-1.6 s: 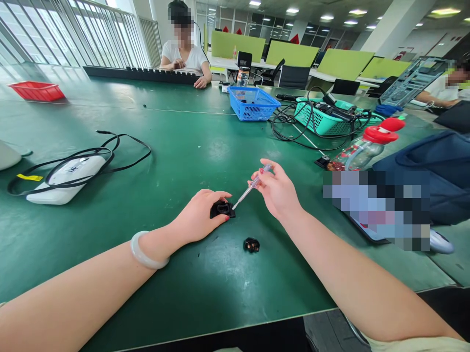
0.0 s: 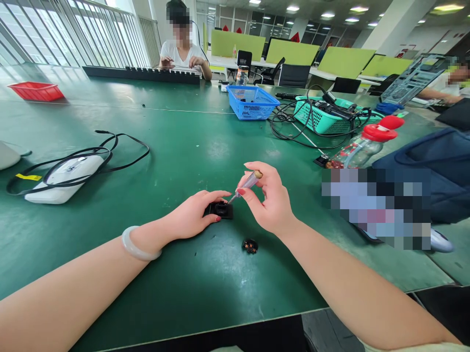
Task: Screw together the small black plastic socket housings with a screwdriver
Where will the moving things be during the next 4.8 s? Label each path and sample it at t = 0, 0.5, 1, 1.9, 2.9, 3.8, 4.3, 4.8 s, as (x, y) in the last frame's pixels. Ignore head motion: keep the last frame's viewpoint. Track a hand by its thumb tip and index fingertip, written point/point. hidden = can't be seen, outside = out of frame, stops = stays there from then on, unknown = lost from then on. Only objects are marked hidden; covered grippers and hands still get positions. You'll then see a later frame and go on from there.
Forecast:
clear-handled screwdriver: (246, 186) (244, 189) (243, 188) (247, 183) (234, 199) (223, 207) (221, 195) (242, 188)
left hand: (219, 216)/(230, 195) (222, 218)/(229, 195) (221, 214)/(224, 193) (217, 209)/(226, 192) (226, 219)/(228, 201) (223, 215)/(224, 206) (223, 214)/(221, 208) (224, 217)/(226, 194)
right hand: (243, 189)/(244, 168) (234, 195)/(237, 177) (238, 192)/(236, 175) (246, 183)/(247, 168) (230, 204)/(222, 191) (235, 205)/(209, 199) (223, 198)/(208, 190) (249, 188)/(242, 173)

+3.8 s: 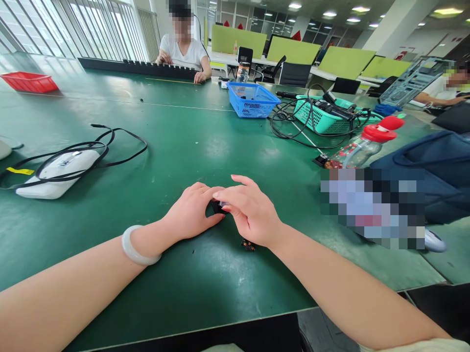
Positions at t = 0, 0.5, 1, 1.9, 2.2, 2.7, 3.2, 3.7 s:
clear-handled screwdriver: (222, 204) (220, 193) (242, 186) (239, 184) (251, 179) (260, 176) (263, 174) (266, 169)
black square socket housing: (216, 206) (216, 209) (224, 206) (225, 205) (224, 199) (217, 189) (213, 192) (217, 212)
small black socket core: hidden hidden hidden hidden hidden (222, 204) (223, 203) (239, 224)
left hand: (222, 213)/(223, 204) (221, 212)/(220, 206) (222, 215)/(225, 192) (221, 212)/(227, 194) (220, 207)/(224, 191) (210, 194)/(219, 181) (220, 202)/(215, 189) (262, 267)/(261, 224)
right hand: (234, 203)/(209, 197) (222, 195)/(207, 187) (249, 185)/(242, 171) (238, 181)/(240, 169) (255, 175)/(261, 166) (267, 172)/(273, 163) (271, 168)/(275, 160) (277, 158)/(281, 154)

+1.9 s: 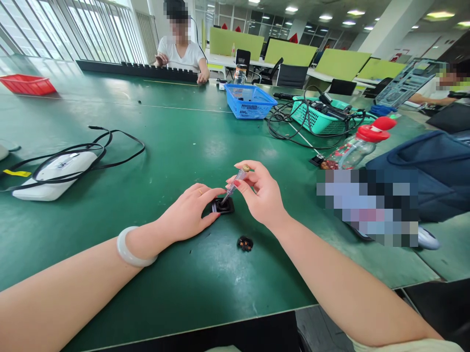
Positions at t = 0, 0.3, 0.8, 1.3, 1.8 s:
clear-handled screwdriver: (235, 184) (247, 179) (255, 176) (259, 174) (262, 170)
black square socket housing: (222, 205) (221, 200) (214, 189) (211, 192) (214, 212)
small black socket core: hidden hidden (219, 204) (220, 203) (236, 224)
left hand: (218, 212)/(224, 195) (217, 207)/(221, 191) (207, 194)/(216, 182) (217, 202)/(212, 189) (259, 267)/(257, 223)
right hand: (234, 181)/(236, 170) (250, 175)/(256, 166) (262, 172)/(268, 164) (266, 168)/(270, 160) (272, 158)/(277, 154)

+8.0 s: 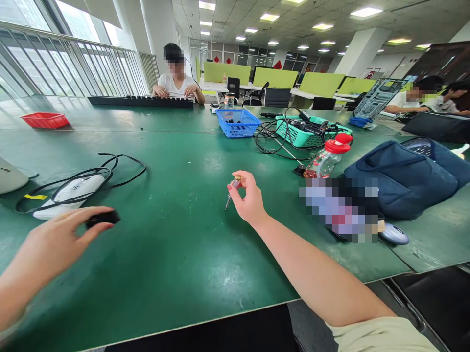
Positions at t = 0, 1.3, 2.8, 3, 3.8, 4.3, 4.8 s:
black square socket housing: (103, 219) (206, 209) stops
left hand: (109, 219)/(110, 213) (207, 214)/(210, 202) stops

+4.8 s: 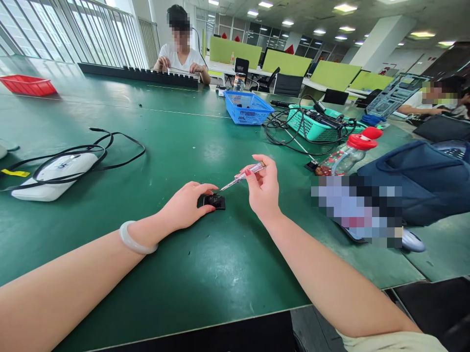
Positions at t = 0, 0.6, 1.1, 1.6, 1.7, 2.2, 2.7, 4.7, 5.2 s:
clear-handled screwdriver: (242, 176) (239, 183) (242, 178) (236, 183) (238, 183) (247, 181) (234, 186) (246, 181) (252, 174)
black square socket housing: (212, 201) (213, 202) (212, 202) (212, 202) (212, 202) (212, 201) (212, 201) (202, 193) (217, 218)
black socket insert with copper contacts: (213, 199) (213, 199) (213, 199) (213, 199) (213, 199) (221, 244) stops
left hand: (214, 206)/(218, 190) (215, 206)/(218, 190) (215, 206)/(218, 190) (215, 206)/(219, 195) (215, 205)/(219, 194) (216, 206)/(218, 195) (214, 208)/(218, 191) (204, 192)/(208, 184) (230, 222)/(226, 211)
right hand: (248, 170)/(252, 159) (250, 170)/(254, 167) (249, 168)/(253, 159) (243, 170)/(247, 166) (246, 170)/(249, 167) (253, 169)/(260, 158) (237, 185)/(232, 169) (258, 169)/(262, 163) (261, 163)/(265, 159)

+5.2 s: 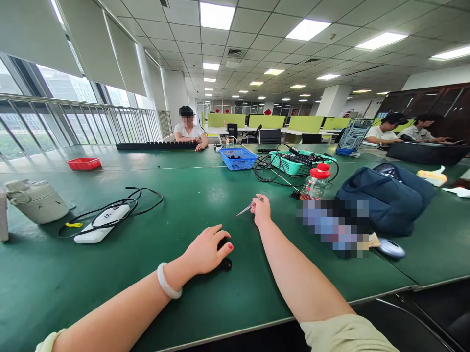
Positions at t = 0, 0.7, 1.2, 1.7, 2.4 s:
clear-handled screwdriver: (248, 207) (245, 213) (243, 217) (231, 227) (231, 230)
left hand: (231, 243)/(230, 238) (221, 254)/(232, 237) (225, 247)/(225, 238) stops
right hand: (253, 197)/(256, 194) (246, 201)/(247, 197) (238, 201)/(241, 199) (220, 208)/(222, 208) (217, 212)/(219, 211)

